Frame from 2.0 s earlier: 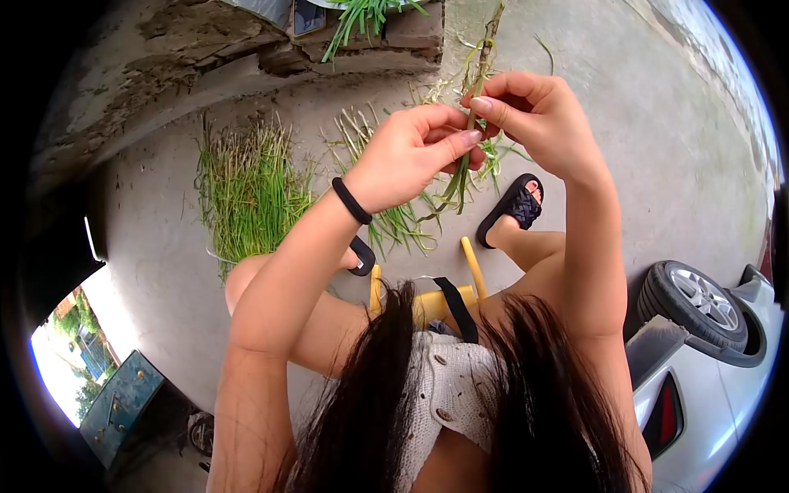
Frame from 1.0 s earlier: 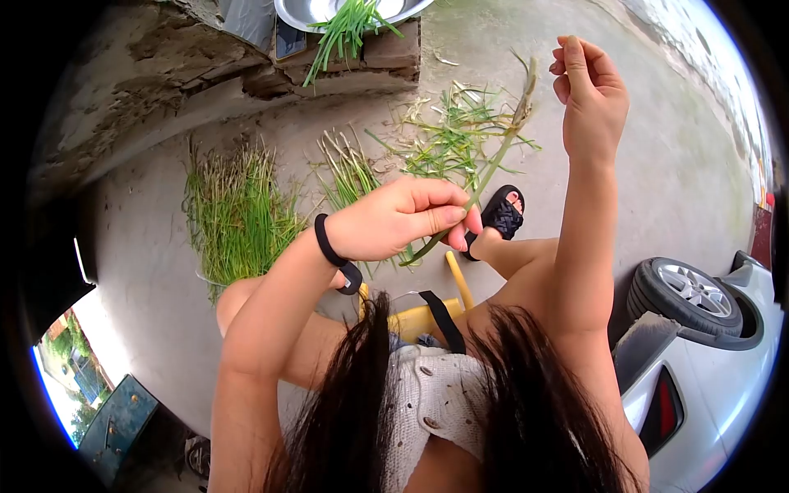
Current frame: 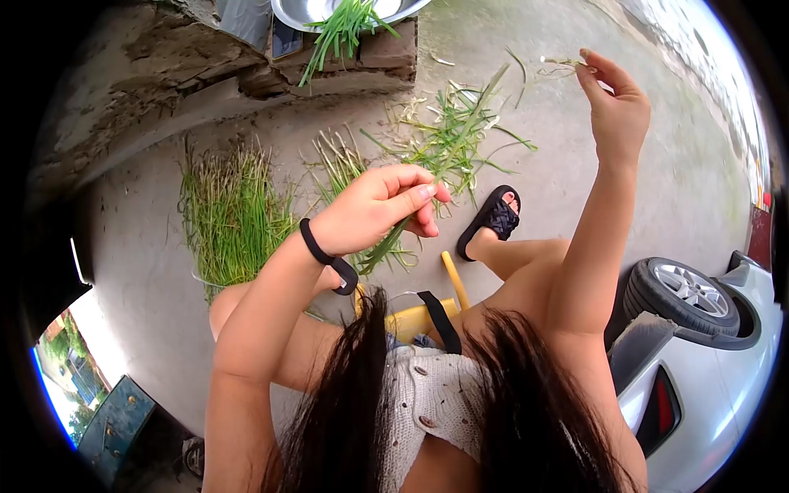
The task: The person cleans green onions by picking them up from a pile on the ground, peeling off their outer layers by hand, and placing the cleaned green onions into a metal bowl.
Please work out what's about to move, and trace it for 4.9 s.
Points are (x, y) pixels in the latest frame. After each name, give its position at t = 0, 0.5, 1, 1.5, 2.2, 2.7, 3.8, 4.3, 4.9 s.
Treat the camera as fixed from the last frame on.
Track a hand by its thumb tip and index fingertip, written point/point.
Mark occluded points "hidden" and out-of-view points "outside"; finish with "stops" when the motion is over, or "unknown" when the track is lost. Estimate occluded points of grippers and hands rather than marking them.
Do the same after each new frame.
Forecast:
green onion: (438, 175) (439, 144) (439, 166) (442, 162) (362, 106) (322, 98) (261, 97) (257, 60) hidden
left hand: (432, 190)/(445, 201) (428, 173)/(431, 173) (434, 180)/(445, 196) (431, 173)/(444, 196) (349, 98)/(375, 81) (292, 81)/(312, 65) (214, 81)/(224, 70) (235, 37)/(249, 31) (340, 149)/(336, 150)
right hand: (581, 64)/(582, 58) (460, 95)/(468, 106) (468, 86)/(454, 92) (552, 47)/(538, 53) (439, 100)/(426, 96) (420, 133)/(402, 135) (414, 154)/(381, 157) (443, 126)/(428, 111) (452, 156)/(448, 121)

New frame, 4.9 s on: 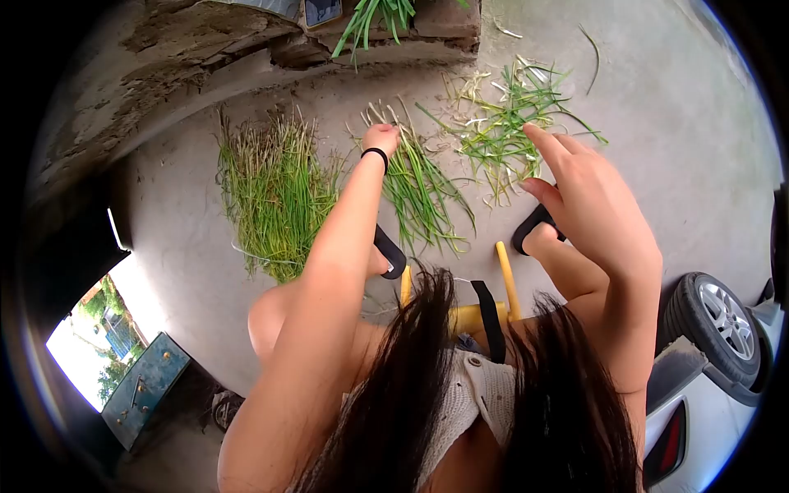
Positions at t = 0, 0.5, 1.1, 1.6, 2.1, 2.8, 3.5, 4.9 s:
green onion: hidden (402, 154) (455, 163) (465, 183) (478, 205) (490, 191) (499, 199) (314, 151)
left hand: (392, 127)/(388, 127) (405, 143)/(396, 143) (447, 136)/(440, 133) (463, 157)/(465, 131) (483, 194)/(493, 159) (494, 179)/(498, 164) (489, 187)/(511, 202) (224, 87)/(238, 61)
right hand: (538, 181)/(536, 132) (521, 177)/(519, 131) (482, 201)/(501, 174) (492, 158)/(500, 150) (662, 77)/(658, 63) (508, 157)/(516, 147) (587, 84)/(577, 83) (439, 196)/(404, 205)

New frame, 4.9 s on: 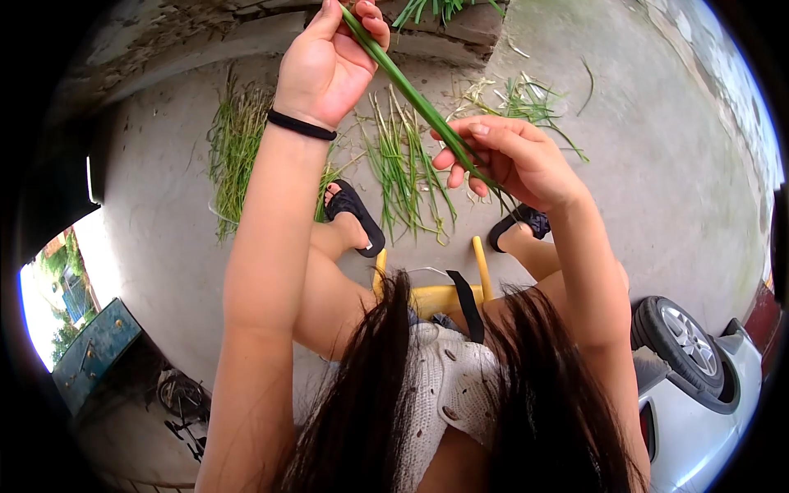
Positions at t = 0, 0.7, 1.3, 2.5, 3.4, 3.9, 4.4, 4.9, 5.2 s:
green onion: (388, 68) (385, 59) (369, 39) (367, 41) (377, 39) hidden hidden hidden hidden
green onion: hidden hidden hidden hidden hidden hidden (407, 137) (470, 101) (529, 106)
left hand: outside outside outside (299, 2)/outside outside (365, 33)/(357, 39) (415, 133)/(404, 130) (472, 106)/(465, 103) (529, 121)/(524, 111)
right hand: (480, 125)/(444, 132) (482, 137)/(454, 137) (484, 136)/(469, 148) (477, 116)/(455, 125) (577, 99)/(583, 109) (583, 120)/(586, 114) (559, 129)/(556, 101) (545, 111)/(549, 94) (542, 106)/(546, 101)

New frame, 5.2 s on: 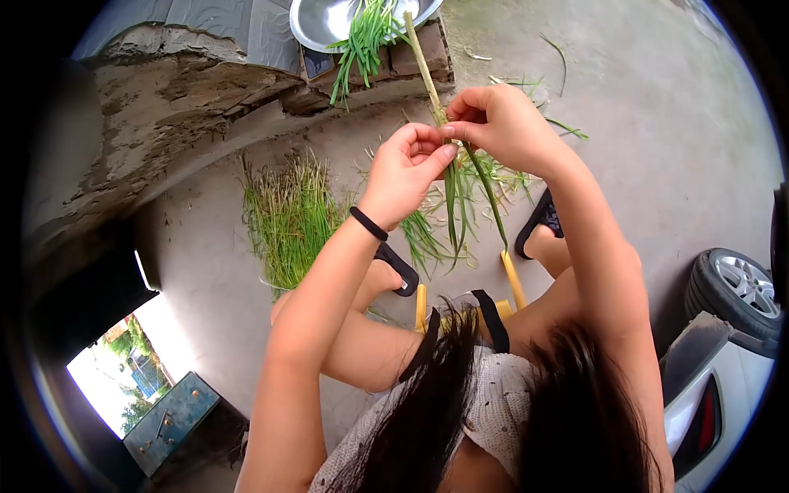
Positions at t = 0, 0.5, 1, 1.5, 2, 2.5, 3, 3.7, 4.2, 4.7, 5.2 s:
green onion: (445, 133) (456, 163) (431, 152) (428, 161) (445, 161) (428, 151) (428, 153) (436, 166) (440, 173) (413, 163) (337, 139)
left hand: (450, 147)/(447, 138) (443, 177)/(448, 170) (429, 156)/(442, 148) (418, 151)/(443, 155) (429, 164)/(449, 176) (424, 158)/(435, 155) (422, 157)/(438, 153) (424, 174)/(446, 182) (432, 166)/(460, 180) (403, 154)/(428, 171) (315, 126)/(335, 105)
right hand: (451, 129)/(459, 119) (548, 33)/(550, 33) (503, 91)/(514, 93) (441, 123)/(443, 127) (593, 31)/(582, 29) (492, 97)/(491, 89) (451, 116)/(451, 114) (619, 29)/(618, 28) (493, 46)/(489, 58) (590, 23)/(572, 39) (400, 147)/(386, 160)

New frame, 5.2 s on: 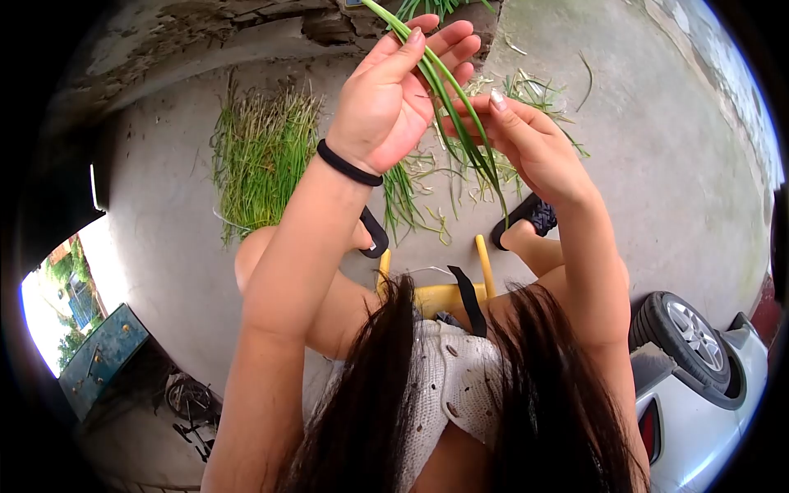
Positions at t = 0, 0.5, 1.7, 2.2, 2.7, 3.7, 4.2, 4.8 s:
green onion: (429, 59) (448, 77) (385, 83) (374, 67) (354, 54) (418, 54) (471, 62) (488, 74)
left hand: (413, 33)/(443, 23) (429, 40)/(467, 49) outside/(327, 2) (268, 5)/(291, 1) (278, 11)/(302, 7) (427, 32)/(441, 37) (487, 79)/(497, 73) (488, 74)/(501, 92)
right hand: (494, 98)/(460, 105) (477, 112)/(448, 115) (473, 133)/(448, 143) (499, 134)/(464, 131) (502, 139)/(475, 131) (493, 113)/(493, 98) (537, 89)/(530, 72) (599, 65)/(593, 56)

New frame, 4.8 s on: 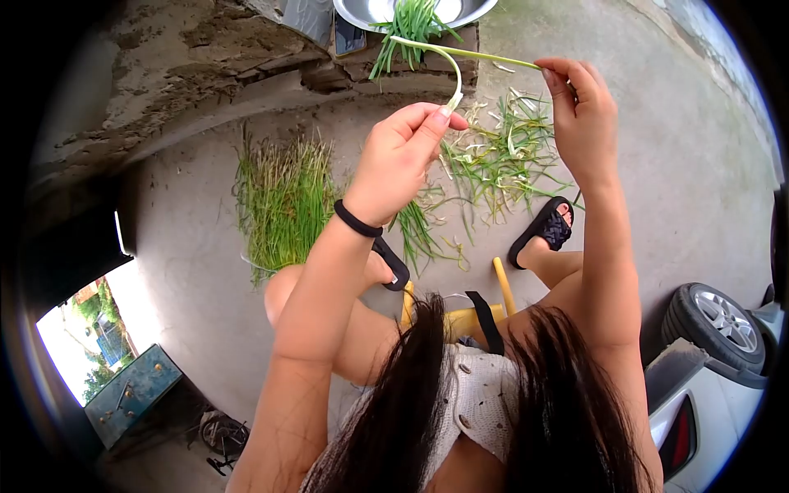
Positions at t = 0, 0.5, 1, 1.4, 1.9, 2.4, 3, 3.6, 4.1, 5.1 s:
green onion: (449, 111) (425, 114) (375, 5) (399, 23) hidden hidden hidden hidden hidden hidden
green onion: hidden hidden hidden hidden hidden outside (505, 77) (471, 109) (456, 104) hidden
left hand: (444, 112)/(463, 124) (423, 117)/(445, 104) outside (412, 5)/(406, 5) (396, 1)/(391, 1) outside (498, 101)/(498, 102) (460, 107)/(471, 127) (443, 90)/(465, 115) (412, 177)/(404, 183)
right hand: (552, 73)/(545, 66) (604, 78)/(616, 62) (528, 126)/(540, 110) (522, 141)/(534, 127) (518, 147)/(527, 126) (519, 142)/(526, 120) (510, 85)/(508, 93) (516, 91)/(521, 89) (581, 91)/(585, 80) (556, 125)/(566, 99)

